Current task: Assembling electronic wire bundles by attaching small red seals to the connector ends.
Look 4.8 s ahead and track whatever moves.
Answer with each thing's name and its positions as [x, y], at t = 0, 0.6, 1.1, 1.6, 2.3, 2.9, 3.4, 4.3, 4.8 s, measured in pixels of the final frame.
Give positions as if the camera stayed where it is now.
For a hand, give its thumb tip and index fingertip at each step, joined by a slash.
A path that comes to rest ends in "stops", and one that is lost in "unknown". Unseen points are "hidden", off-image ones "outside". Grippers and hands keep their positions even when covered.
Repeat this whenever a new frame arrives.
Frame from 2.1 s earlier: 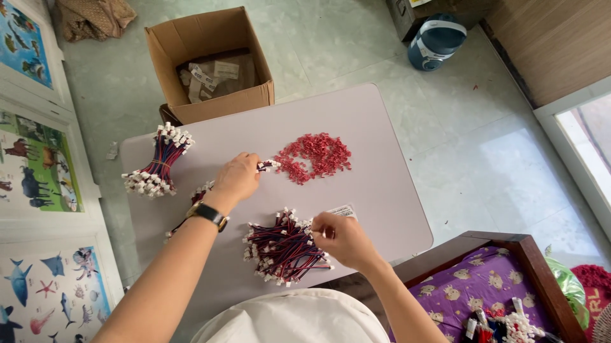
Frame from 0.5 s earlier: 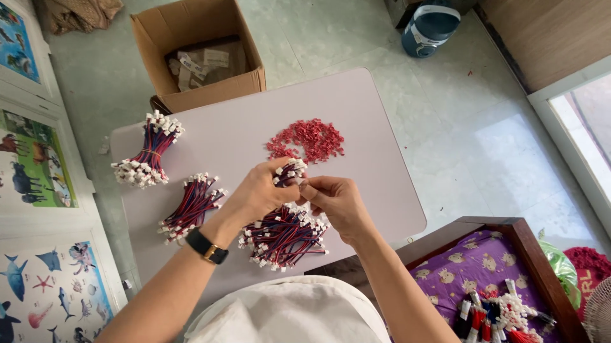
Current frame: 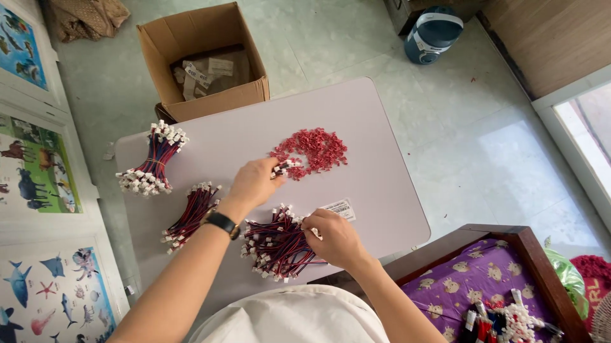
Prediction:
handful of red-blue wires with white connectors: [279, 170] [297, 168] [301, 170] [299, 173] [284, 186] [281, 180] [236, 155] [275, 161] [277, 160]
single red-blue wire with white connectors: hidden [298, 216] [303, 214] [299, 198] [297, 197] [293, 194] hidden hidden hidden
single red-blue wire with white connectors: hidden hidden hidden hidden hidden hidden hidden [296, 215] [286, 201]
left hand: [282, 182]/[276, 175] [293, 177]/[295, 169] [299, 179]/[300, 170] [310, 184]/[309, 183] [297, 198]/[301, 183] [303, 196]/[302, 190] [251, 152]/[255, 164] [270, 171]/[270, 166] [273, 168]/[269, 165]
right hand: [306, 233]/[305, 230] [312, 206]/[311, 205] [317, 200]/[315, 203] [314, 187]/[311, 191] [308, 190]/[310, 189] [303, 193]/[302, 195] [302, 229]/[302, 222] [309, 205]/[308, 209] [315, 214]/[312, 206]

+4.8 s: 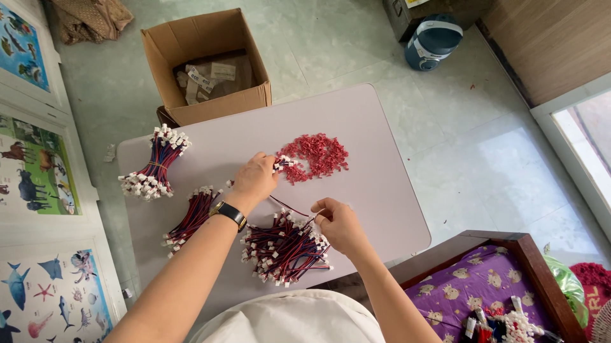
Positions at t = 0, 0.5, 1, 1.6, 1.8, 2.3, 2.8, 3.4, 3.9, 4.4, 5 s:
handful of red-blue wires with white connectors: [280, 165] [270, 170] [287, 189] [278, 191] [277, 192] [278, 192] [279, 193] [261, 178] [283, 167] [271, 168] [270, 168]
single red-blue wire with white connectors: [288, 207] [283, 208] [291, 199] [294, 200] [297, 201] [296, 200] [295, 201] [254, 211] hidden hidden hidden
single red-blue wire with white connectors: hidden hidden hidden hidden hidden hidden hidden hidden hidden [295, 235] [293, 207]
left hand: [275, 173]/[272, 170] [282, 182]/[279, 179] [287, 200]/[294, 184] [296, 202]/[287, 201] [298, 203]/[292, 207] [293, 202]/[289, 198] [299, 205]/[296, 201] [272, 186]/[275, 196] [281, 178]/[282, 168] [269, 175]/[267, 173] [290, 177]/[287, 184]
right hand: [317, 219]/[314, 211] [310, 211]/[307, 211] [301, 194]/[302, 198] [305, 196]/[304, 196] [305, 198]/[305, 197] [309, 195]/[306, 201] [303, 195]/[300, 197] [291, 225]/[292, 224] [310, 232]/[308, 228] [305, 228]/[307, 230] [307, 192]/[307, 191]

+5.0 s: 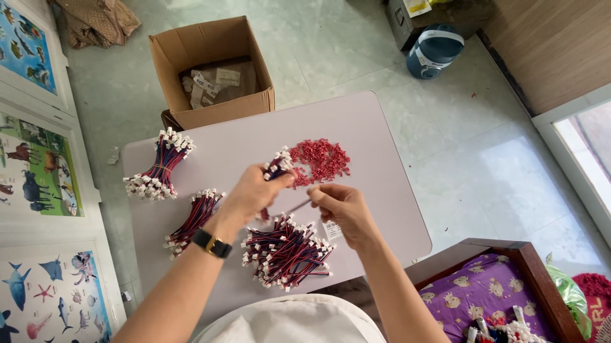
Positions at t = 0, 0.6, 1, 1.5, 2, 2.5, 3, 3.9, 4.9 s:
handful of red-blue wires with white connectors: [275, 168] [284, 182] [285, 188] [281, 188] [253, 173] [277, 173] [283, 174] [291, 189] [283, 165]
single red-blue wire with white connectors: [297, 207] [297, 196] [298, 199] [299, 198] [255, 203] hidden hidden hidden hidden
single red-blue wire with white connectors: hidden hidden hidden hidden hidden [296, 231] [286, 208] [302, 199] hidden
left hand: [295, 177]/[291, 184] [304, 189]/[301, 187] [297, 198]/[293, 195] [300, 204]/[299, 200] [266, 181]/[264, 180] [272, 184]/[271, 179] [291, 188]/[287, 180] [299, 201]/[299, 197] [285, 168]/[291, 169]
right hand: [311, 192]/[311, 191] [310, 189]/[304, 188] [308, 196]/[305, 197] [309, 195]/[305, 198] [308, 246]/[308, 240] [308, 230]/[303, 227] [305, 197]/[303, 197] [312, 193]/[308, 199] [307, 234]/[311, 232]

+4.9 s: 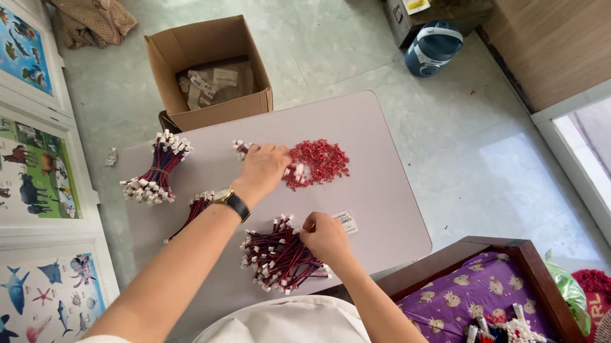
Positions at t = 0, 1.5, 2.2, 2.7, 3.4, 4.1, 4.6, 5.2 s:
handful of red-blue wires with white connectors: [277, 164] [272, 184] [270, 192] [259, 178] [265, 172] [279, 189] [281, 192] [249, 166]
single red-blue wire with white connectors: hidden hidden hidden hidden [291, 218] [292, 199] [293, 200] hidden
left hand: [279, 167]/[285, 168] [282, 198]/[281, 192] [279, 205]/[284, 197] [270, 194]/[269, 196] [264, 187]/[258, 187] [289, 197]/[291, 193] [289, 201]/[292, 195] [260, 179]/[260, 184]
right hand: [302, 233]/[306, 230] [297, 187]/[294, 189] [292, 194]/[290, 197] [306, 203]/[306, 203] [309, 207]/[309, 202] [306, 191]/[302, 185] [302, 192]/[298, 195] [313, 215]/[314, 211]

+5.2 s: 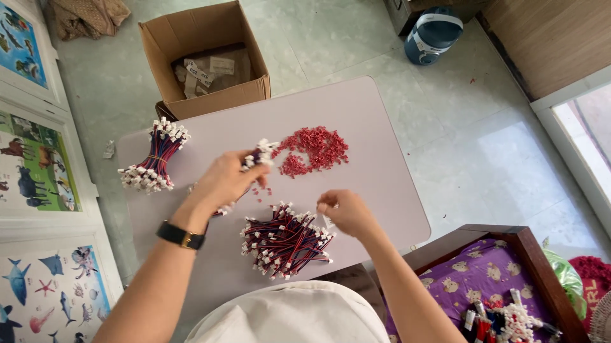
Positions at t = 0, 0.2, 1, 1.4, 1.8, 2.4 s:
handful of red-blue wires with white connectors: [255, 158] [261, 165] [279, 172] [281, 176] [282, 178] [285, 180]
left hand: [266, 171]/[266, 176] [264, 178]/[257, 175] [296, 181]/[293, 179] [295, 188]/[291, 186] [292, 188]/[289, 188] [296, 188]/[296, 186]
right hand: [318, 208]/[320, 204] [315, 219]/[318, 218] [301, 180]/[299, 182] [300, 187]/[299, 181] [309, 184]/[303, 189] [308, 179]/[304, 187]

